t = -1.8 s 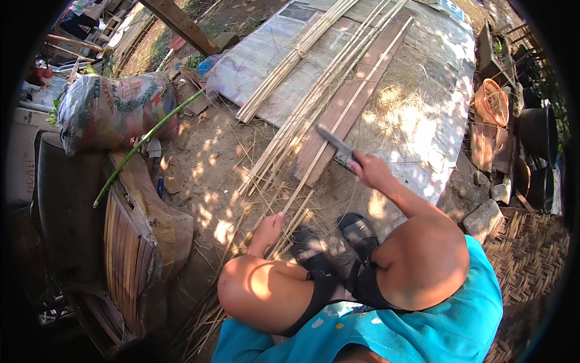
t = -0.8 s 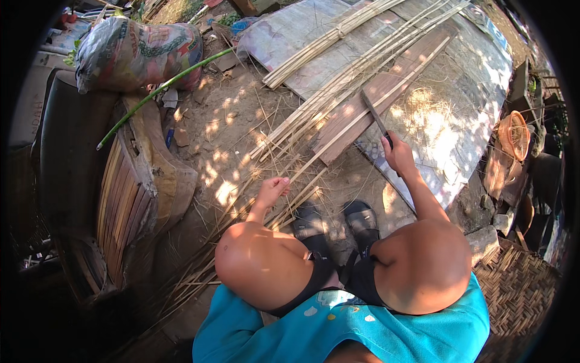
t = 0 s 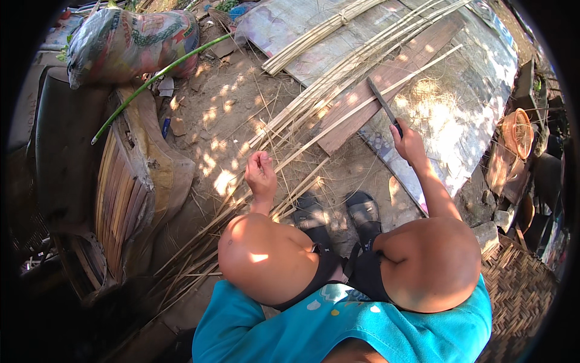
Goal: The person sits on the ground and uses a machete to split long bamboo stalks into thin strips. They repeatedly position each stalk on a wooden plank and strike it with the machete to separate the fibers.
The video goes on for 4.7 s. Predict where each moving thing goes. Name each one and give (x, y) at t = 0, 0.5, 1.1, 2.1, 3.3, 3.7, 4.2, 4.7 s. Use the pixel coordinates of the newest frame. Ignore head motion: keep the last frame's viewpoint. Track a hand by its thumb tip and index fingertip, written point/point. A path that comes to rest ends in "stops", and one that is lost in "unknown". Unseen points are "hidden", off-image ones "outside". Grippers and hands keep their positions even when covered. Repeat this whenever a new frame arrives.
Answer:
machete: (387, 109) (366, 122) (437, 98) (319, 170) (327, 155) (383, 113) (385, 110) (354, 131)
thin bamboo strip: (313, 142) (330, 137) (327, 142) (307, 152) (298, 164) (287, 181) (305, 166) (296, 163)
left hand: (266, 156)/(265, 154) (279, 181)/(274, 188) (286, 166)/(280, 172) (297, 167)/(291, 174) (292, 167)/(290, 178) (275, 189)/(273, 196) (300, 172)/(294, 177) (297, 162)/(291, 170)
right hand: (392, 128)/(397, 122) (377, 141)/(381, 135) (435, 110)/(438, 113) (345, 174)/(347, 162) (353, 157)/(356, 148) (392, 131)/(395, 123) (390, 128)/(395, 122) (363, 153)/(368, 145)

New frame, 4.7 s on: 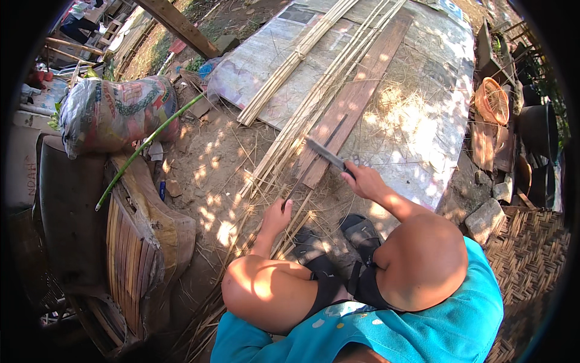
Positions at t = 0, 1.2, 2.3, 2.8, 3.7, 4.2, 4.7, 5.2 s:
machete: (331, 158) (358, 137) (361, 139) (359, 137) (360, 139) (344, 156) (323, 162) (302, 222)
thin bamboo strip: (285, 201) (252, 233) hidden hidden hidden hidden hidden hidden
thin bamboo strip: hidden (285, 136) (317, 101) (300, 132) (285, 58) (353, 90) (356, 94) (354, 103)
left hand: (287, 200)/(284, 208) (234, 215)/(230, 210) (304, 143)/(300, 145) (278, 213)/(270, 215) (207, 143)/(197, 137) (293, 163)/(291, 175) (357, 102)/(351, 105) (359, 99)/(355, 100)
right hand: (344, 177)/(347, 168) (365, 153)/(369, 144) (368, 155)/(371, 146) (368, 156)/(371, 146) (366, 160)/(372, 149) (347, 180)/(343, 173) (346, 188)/(341, 185) (340, 205)/(335, 199)

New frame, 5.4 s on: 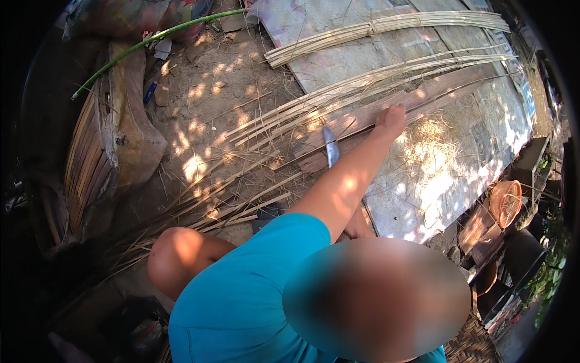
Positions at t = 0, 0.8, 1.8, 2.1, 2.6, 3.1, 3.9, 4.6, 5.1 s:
machete: (333, 152) (310, 162) (334, 146) (313, 163) (290, 182) (369, 165) (307, 169) (354, 143) (296, 184)
thin bamboo strip: (399, 114) (398, 113) (394, 114) (396, 113) (393, 112) (374, 120) (374, 120) (374, 122) (357, 130)
left hand: (406, 115)/(402, 112) (405, 114)/(399, 114) (407, 111)/(397, 113) (408, 110)/(397, 112) (406, 114)/(394, 113) (306, 144)/(283, 142) (271, 180)/(262, 179) (263, 175)/(258, 185) (246, 192)/(239, 194)
right hand: (331, 200)/(332, 182) (327, 193)/(330, 180) (336, 188)/(339, 181) (332, 197)/(335, 189) (306, 218)/(308, 215) (361, 185)/(368, 175) (355, 171)/(363, 164) (358, 169)/(366, 158) (334, 189)/(342, 176)

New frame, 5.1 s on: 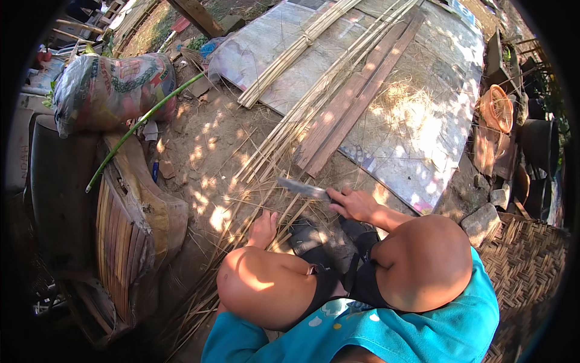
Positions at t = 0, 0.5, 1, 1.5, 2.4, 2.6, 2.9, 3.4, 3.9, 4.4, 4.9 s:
machete: (310, 191) (308, 182) (416, 102) (406, 95) (406, 88) (311, 177) (320, 152) (309, 187) (306, 179) (328, 155) (364, 115)
thin bamboo strip: (337, 124) (325, 128) (338, 124) (328, 127) (322, 142) (321, 144) (309, 148) (309, 163) (290, 181) stops
left hand: (272, 218)/(267, 224) (256, 227)/(254, 237) (256, 222)/(254, 229) (275, 206)/(273, 213) (258, 230)/(254, 234) (260, 221)/(259, 232) (263, 216)/(258, 226) (283, 199)/(277, 200) (270, 210)/(268, 218) (283, 196)/(275, 200) (260, 221)/(260, 233)
right hand: (343, 178)/(343, 165) (357, 151)/(360, 142) (405, 118)/(408, 120) (399, 115)/(402, 116) (394, 106)/(399, 108) (346, 165)/(347, 154) (341, 169)/(341, 159) (342, 169)/(344, 159) (338, 174)/(339, 161) (359, 160)/(360, 149) (363, 141)/(365, 132)

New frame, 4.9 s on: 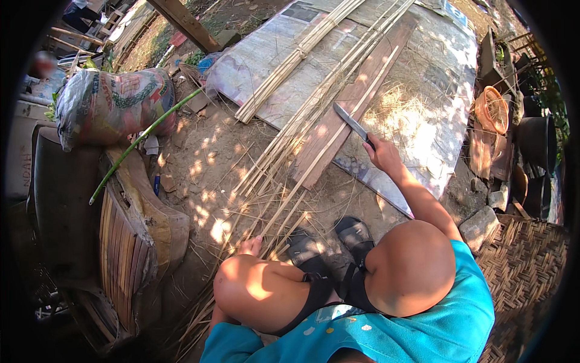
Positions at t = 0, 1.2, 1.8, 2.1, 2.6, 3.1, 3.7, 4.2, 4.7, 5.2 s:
machete: (357, 128) (335, 156) (303, 196) (374, 109) (323, 161) (341, 152) (318, 174) (363, 123) (351, 138) (355, 141)
thin bamboo strip: (290, 195) (289, 199) (286, 202) (287, 202) (286, 206) (288, 207) (282, 207) (272, 212) (281, 207) (229, 252)
left hand: (260, 233)/(260, 244) (283, 209)/(281, 218) (290, 204)/(284, 209) (287, 206)/(283, 213) (281, 211)/(281, 224) (286, 211)/(282, 217) (284, 206)/(282, 214) (273, 211)/(271, 218) (283, 202)/(281, 211) (229, 249)/(226, 245)
right hand: (356, 153)/(359, 144) (343, 176)/(345, 166) (330, 192)/(331, 182) (382, 131)/(386, 130) (338, 178)/(338, 165) (350, 172)/(352, 160) (343, 178)/(345, 166) (366, 143)/(370, 139) (357, 158)/(359, 148) (359, 157)/(362, 147)

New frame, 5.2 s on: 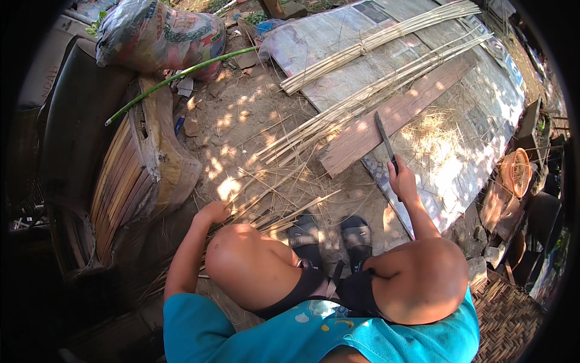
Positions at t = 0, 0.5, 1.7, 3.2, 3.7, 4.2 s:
machete: (388, 146) (381, 157) (364, 182) (328, 178) (292, 225) (325, 171)
thin bamboo strip: hidden (371, 95) (431, 145) (392, 111) stops
left hand: (228, 210)/(226, 206) (273, 143)/(274, 142) (398, 135)/(391, 129) (393, 113)/(389, 114) (398, 110)/(390, 113) (398, 111)/(390, 115)
right hand: (387, 163)/(392, 154) (380, 177)/(387, 169) (362, 193)/(356, 192) (348, 204)/(350, 189) (353, 195)/(353, 194) (348, 199)/(343, 191)

